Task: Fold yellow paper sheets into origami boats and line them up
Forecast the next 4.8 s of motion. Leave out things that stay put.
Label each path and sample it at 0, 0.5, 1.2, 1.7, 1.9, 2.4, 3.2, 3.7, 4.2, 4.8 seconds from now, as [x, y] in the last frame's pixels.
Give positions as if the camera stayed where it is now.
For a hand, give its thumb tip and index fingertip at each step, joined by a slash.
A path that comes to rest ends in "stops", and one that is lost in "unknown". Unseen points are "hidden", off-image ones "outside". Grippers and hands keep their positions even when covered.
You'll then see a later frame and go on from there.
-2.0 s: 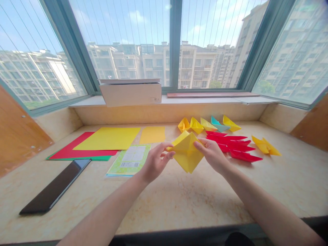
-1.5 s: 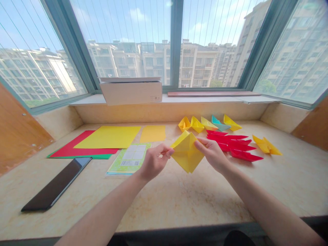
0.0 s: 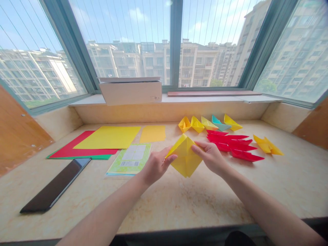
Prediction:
yellow folded origami paper: [185, 155] [185, 155] [182, 165] [182, 161] [183, 163] [179, 153] [181, 150] [186, 147] [187, 147] [188, 154]
left hand: [175, 157]/[178, 152] [175, 156]/[179, 153] [181, 158]/[178, 157] [175, 148]/[176, 151] [178, 150]/[177, 152] [171, 144]/[172, 147] [160, 139]/[175, 141] [176, 151]/[180, 145] [180, 153]/[181, 147] [184, 158]/[183, 155]
right hand: [192, 147]/[184, 147] [192, 148]/[185, 149] [183, 157]/[182, 160] [191, 150]/[190, 165] [192, 148]/[193, 163] [181, 166]/[176, 169] [197, 149]/[185, 141] [201, 144]/[197, 127] [194, 143]/[186, 143] [189, 149]/[185, 147]

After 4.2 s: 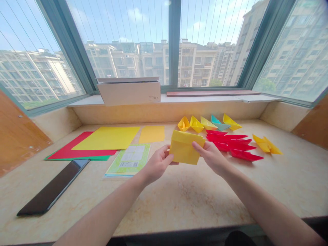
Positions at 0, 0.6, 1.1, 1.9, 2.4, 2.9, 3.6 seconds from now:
yellow folded origami paper: [186, 148] [187, 154] [184, 155] [174, 146] [174, 145] [175, 144] [172, 143]
left hand: [179, 154]/[180, 147] [183, 158]/[182, 155] [185, 159]/[183, 158] [174, 148]/[176, 144] [173, 147]/[177, 143] [172, 146]/[175, 143] [172, 146]/[172, 143]
right hand: [193, 143]/[185, 144] [188, 150]/[184, 147] [188, 151]/[187, 158] [187, 153]/[182, 140] [190, 153]/[183, 142] [189, 153]/[182, 142] [187, 157]/[177, 148]

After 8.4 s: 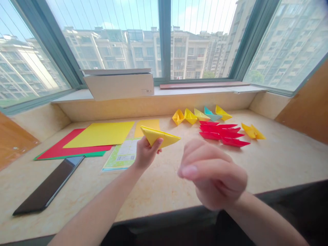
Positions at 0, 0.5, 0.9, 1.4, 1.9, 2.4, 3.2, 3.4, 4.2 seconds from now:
yellow folded origami paper: [158, 137] [163, 139] [164, 144] [163, 147] [163, 142] [169, 138] stops
left hand: [162, 138]/[159, 143] [164, 139]/[158, 134] [159, 136]/[162, 131] [157, 137]/[160, 141] [158, 137]/[159, 142] [170, 148]/[165, 131] [170, 148]/[165, 130] [169, 147]/[163, 129] [165, 142]/[166, 128]
right hand: [193, 168]/[179, 168] [168, 147]/[164, 142] [168, 146]/[167, 137] [166, 150]/[157, 145] [167, 147]/[164, 137] [172, 147]/[170, 133] [169, 149]/[167, 146] [170, 149]/[169, 133] [180, 139]/[175, 135]

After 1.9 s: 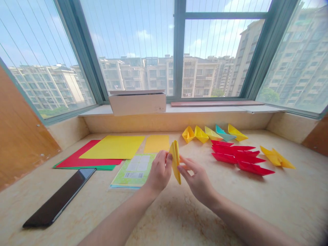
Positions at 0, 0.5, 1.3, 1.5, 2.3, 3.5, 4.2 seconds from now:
yellow folded origami paper: [175, 161] [181, 158] [183, 159] [183, 158] [182, 157] [181, 155] [179, 153]
left hand: [170, 155]/[171, 161] [182, 168]/[178, 149] [182, 168]/[178, 148] [181, 167]/[176, 147] [178, 162]/[178, 146] [184, 166]/[180, 152] [174, 157]/[168, 141]
right hand: [179, 167]/[176, 156] [184, 167]/[183, 152] [181, 170]/[178, 166] [182, 170]/[181, 152] [193, 159]/[188, 154] [188, 160]/[184, 149] [188, 160]/[183, 149]

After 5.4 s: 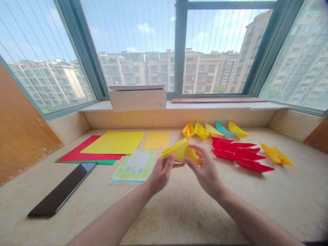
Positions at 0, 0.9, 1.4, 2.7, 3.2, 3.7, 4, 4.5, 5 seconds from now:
yellow folded origami paper: [181, 151] [188, 149] [189, 149] [189, 150] [189, 149] [185, 152] [184, 150] [183, 152] [178, 152]
left hand: [174, 154]/[186, 154] [178, 156]/[178, 145] [175, 156]/[179, 147] [174, 155]/[177, 146] [175, 153]/[178, 146] [177, 152]/[180, 146] [174, 150]/[178, 146] [175, 152]/[178, 148] [172, 151]/[175, 149]
right hand: [186, 158]/[189, 146] [193, 156]/[192, 159] [194, 159]/[192, 158] [192, 157]/[190, 156] [191, 155]/[188, 149] [191, 161]/[187, 144] [195, 158]/[189, 144] [194, 156]/[185, 147] [194, 157]/[195, 157]

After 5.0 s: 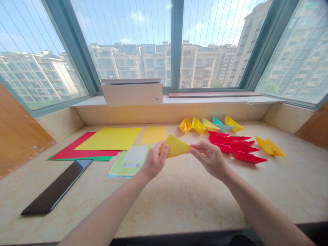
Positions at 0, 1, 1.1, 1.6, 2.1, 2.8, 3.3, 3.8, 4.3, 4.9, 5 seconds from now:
yellow folded origami paper: [175, 146] [174, 138] [174, 139] [182, 151] [181, 159] [184, 159] [184, 158] [184, 160] [180, 161] [177, 160] [177, 161]
right hand: [190, 151]/[191, 151] [191, 152]/[186, 141] [190, 153]/[184, 142] [182, 158]/[181, 141] [184, 162]/[175, 149] [186, 159]/[177, 154] [189, 158]/[179, 146] [191, 159]/[182, 148] [186, 163]/[178, 150] [187, 161]/[177, 149] [186, 161]/[175, 150]

